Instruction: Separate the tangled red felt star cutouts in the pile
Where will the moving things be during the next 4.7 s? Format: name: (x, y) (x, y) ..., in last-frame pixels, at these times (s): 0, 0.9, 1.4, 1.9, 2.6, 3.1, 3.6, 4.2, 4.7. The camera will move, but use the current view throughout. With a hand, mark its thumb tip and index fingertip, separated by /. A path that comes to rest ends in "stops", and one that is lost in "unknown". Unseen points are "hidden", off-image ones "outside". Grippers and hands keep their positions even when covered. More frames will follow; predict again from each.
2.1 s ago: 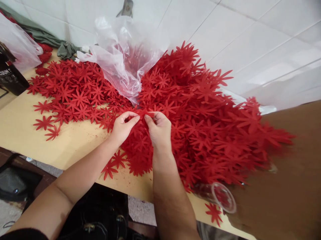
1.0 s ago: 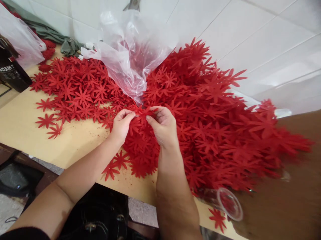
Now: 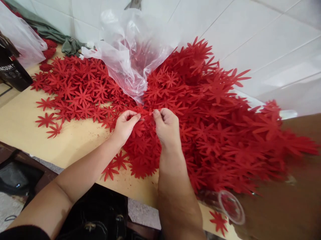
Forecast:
stack of red felt stars: (144, 116) (144, 114) (136, 118) (121, 112) (135, 117) (143, 121) (147, 119) (146, 121) (149, 121)
red felt star cutout: (121, 160) (121, 160) (121, 160) (121, 147) hidden hidden hidden hidden hidden
left hand: (140, 115)/(138, 118) (143, 115)/(141, 118) (133, 109)/(136, 110) (115, 102)/(118, 102) (135, 113)/(134, 107) (141, 114)/(141, 113) (144, 120)/(143, 122) (146, 118)/(144, 123) (151, 122)/(145, 126)
right hand: (152, 109)/(155, 119) (158, 107)/(154, 102) (159, 118)/(167, 104) (122, 149)/(118, 143) (137, 132)/(133, 125) (144, 124)/(144, 125) (163, 121)/(158, 119) (148, 124)/(150, 123) (146, 125)/(150, 121)

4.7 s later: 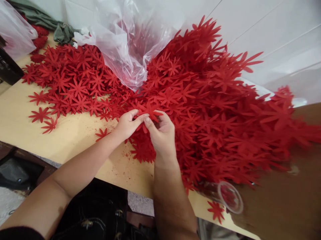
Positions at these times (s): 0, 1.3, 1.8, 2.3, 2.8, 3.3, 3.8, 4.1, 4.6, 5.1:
stack of red felt stars: (148, 113) (149, 117) (148, 115) (154, 113) (152, 118) (145, 114) (152, 121) (148, 118) (150, 121) (150, 122)
left hand: (150, 114)/(144, 119) (152, 119)/(148, 116) (151, 114)/(142, 120) (154, 120)/(151, 115) (151, 119)/(147, 119) (140, 112)/(143, 109) (149, 117)/(151, 113) (143, 112)/(143, 116) (147, 119)/(149, 109) (147, 117)/(147, 111)
right hand: (144, 118)/(149, 114) (162, 115)/(156, 120) (151, 120)/(152, 116) (160, 117)/(158, 121) (175, 116)/(162, 122) (172, 122)/(171, 132) (167, 124)/(167, 129) (164, 120)/(170, 123) (157, 122)/(162, 116) (158, 121)/(156, 116)

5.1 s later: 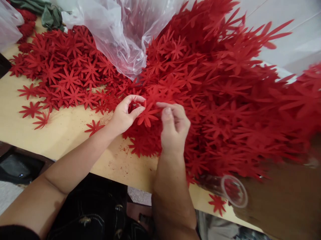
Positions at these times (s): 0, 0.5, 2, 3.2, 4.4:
stack of red felt stars: (147, 113) (148, 109) (143, 108) (144, 107) (148, 103)
right hand: (155, 112)/(154, 107) (162, 107)/(159, 117) (138, 115)/(141, 109) (174, 104)/(170, 103) (152, 112)/(160, 110)

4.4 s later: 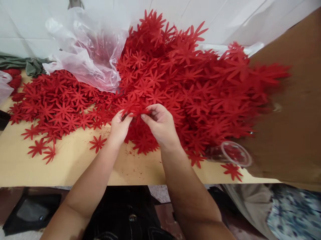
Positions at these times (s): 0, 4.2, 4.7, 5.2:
stack of red felt stars: (135, 110) (110, 123) (118, 122) (125, 122)
right hand: (141, 116)/(146, 112) (113, 120)/(104, 120) (108, 120)/(111, 101) (130, 88)/(120, 86)

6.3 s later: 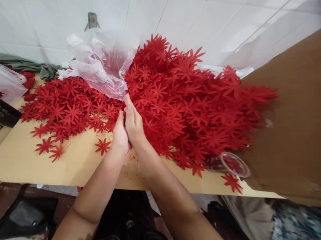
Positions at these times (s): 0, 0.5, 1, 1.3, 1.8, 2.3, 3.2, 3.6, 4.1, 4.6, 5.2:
stack of red felt stars: hidden hidden (151, 126) (154, 129) (146, 126) (156, 125) (171, 123) (158, 105) (154, 122) (167, 143) (163, 131)
left hand: (122, 110)/(130, 104) (137, 111)/(145, 104) unknown
right hand: (126, 106)/(121, 96) (144, 117)/(135, 101) (153, 125)/(156, 96) (162, 123)/(153, 100) (161, 125)/(154, 101) (204, 108)/(162, 91) (177, 112)/(166, 112) (228, 112)/(179, 115) (215, 164)/(223, 169) (194, 141)/(189, 130) (170, 121)/(169, 131)

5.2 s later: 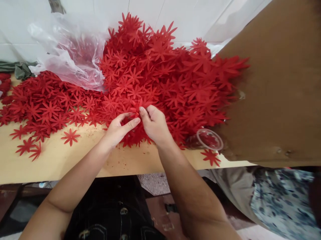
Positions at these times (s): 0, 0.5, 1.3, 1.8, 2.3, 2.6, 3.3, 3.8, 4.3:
stack of red felt stars: (133, 119) (132, 117) (127, 123) (132, 123) (132, 117) (127, 120) (128, 121) (128, 117) (129, 117)
left hand: (140, 119)/(136, 116) (132, 117)/(130, 117) (129, 118)/(126, 120) (136, 119)/(134, 120) (137, 118)/(133, 119) (132, 117)/(129, 119) (133, 117)/(129, 122) (130, 120)/(128, 113) (131, 114)/(126, 122)
right hand: (138, 108)/(140, 118) (132, 114)/(134, 112) (152, 102)/(154, 109) (141, 105)/(144, 114) (136, 106)/(140, 113) (155, 98)/(158, 97) (144, 104)/(143, 109) (128, 119)/(128, 110) (131, 116)/(132, 115)

